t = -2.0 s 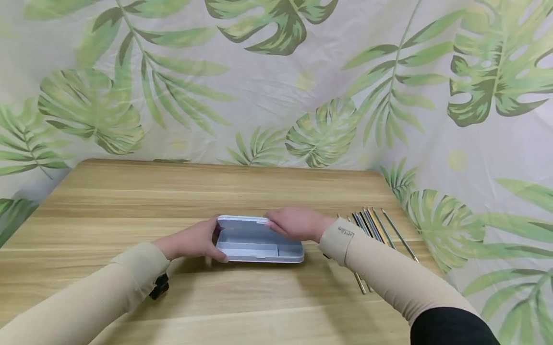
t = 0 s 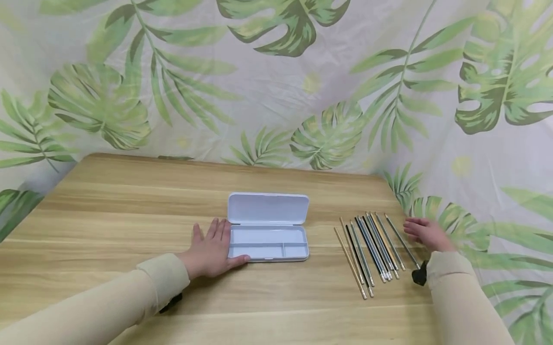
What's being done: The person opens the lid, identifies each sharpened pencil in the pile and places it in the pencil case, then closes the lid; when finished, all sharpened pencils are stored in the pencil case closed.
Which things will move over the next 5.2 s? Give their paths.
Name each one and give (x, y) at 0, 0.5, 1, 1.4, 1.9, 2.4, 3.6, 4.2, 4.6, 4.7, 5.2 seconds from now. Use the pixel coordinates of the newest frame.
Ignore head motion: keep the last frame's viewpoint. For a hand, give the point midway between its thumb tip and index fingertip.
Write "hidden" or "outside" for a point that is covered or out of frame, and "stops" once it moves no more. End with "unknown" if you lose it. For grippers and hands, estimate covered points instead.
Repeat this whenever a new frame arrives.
dark green pencil: (402, 241) (403, 241) (397, 232) (340, 197) (285, 208) (270, 225) (261, 240) stops
right hand: (393, 220) (391, 233) (380, 225) (327, 195) (275, 208) (261, 225) (282, 209) (368, 205) (379, 229) (378, 231) (374, 233)

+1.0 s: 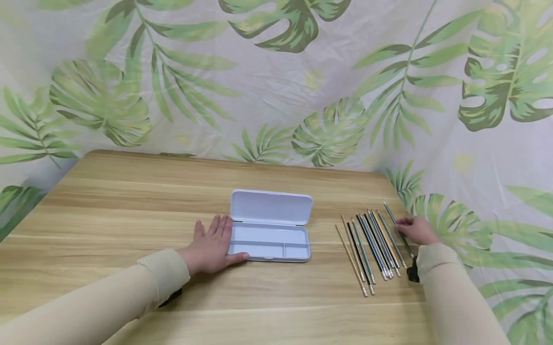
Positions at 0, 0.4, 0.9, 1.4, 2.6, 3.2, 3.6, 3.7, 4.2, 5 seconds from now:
dark green pencil: (399, 230) (342, 195) (286, 205) (271, 223) (262, 238) stops
right hand: (382, 223) (328, 193) (276, 205) (263, 222) (283, 206) (370, 203) (381, 227) (380, 229) stops

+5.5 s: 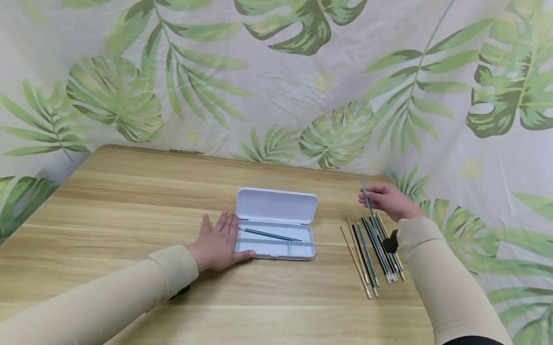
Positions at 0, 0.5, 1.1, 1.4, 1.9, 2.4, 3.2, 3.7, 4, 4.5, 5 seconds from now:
teal green pencil: (370, 206) (305, 206) (281, 222) (277, 226) stops
yellow pencil: (391, 242) (391, 242) (391, 242) (391, 242) (391, 242) (391, 242) (391, 242) (390, 239) (392, 238) (380, 211) (332, 199)
right hand: (351, 193) (288, 201) (263, 221) (261, 225) (281, 207) (345, 187) (378, 222) (374, 228) (375, 228) (363, 200) (317, 187)

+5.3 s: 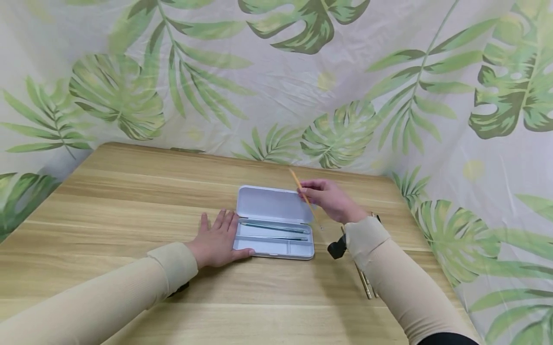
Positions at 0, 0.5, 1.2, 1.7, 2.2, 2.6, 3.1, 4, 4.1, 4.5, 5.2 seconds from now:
yellow pencil: (307, 200) (277, 211) (275, 224) (275, 231) stops
gray-green pencil: hidden hidden hidden hidden hidden (385, 243) (385, 243) (380, 242) (380, 241) (378, 221) (336, 196)
right hand: (290, 189) (260, 208) (255, 220) (265, 213) (331, 192) (366, 205) (371, 221) (359, 228) (359, 227) (360, 209) (321, 185)

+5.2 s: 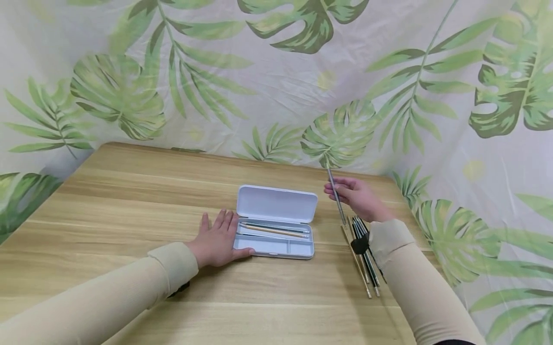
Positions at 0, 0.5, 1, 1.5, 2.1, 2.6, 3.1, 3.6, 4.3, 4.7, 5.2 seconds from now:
gray-green pencil: (336, 196) (296, 205) (279, 216) (273, 234) stops
golden yellow pencil: hidden hidden hidden hidden hidden hidden (372, 247) (372, 247) (372, 241) (372, 221) (336, 200)
right hand: (321, 184) (276, 197) (261, 211) (261, 215) (321, 193) (352, 213) (359, 223) (354, 227) (352, 226) (353, 207) (321, 195)

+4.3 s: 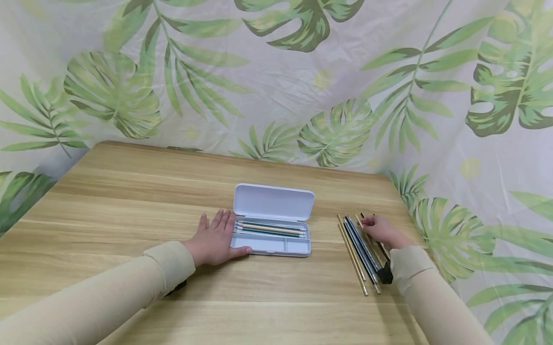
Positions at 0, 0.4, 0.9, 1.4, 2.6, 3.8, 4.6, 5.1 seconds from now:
golden yellow pencil: (369, 240) (369, 220) (333, 198) (293, 205) (270, 231) stops
gray-blue pencil: (366, 246) (366, 246) (366, 246) (366, 246) (366, 246) (366, 246) (366, 242) (364, 210)
right hand: (349, 224) (350, 206) (317, 194) (276, 202) (274, 209) (344, 224) (347, 229) (343, 196)

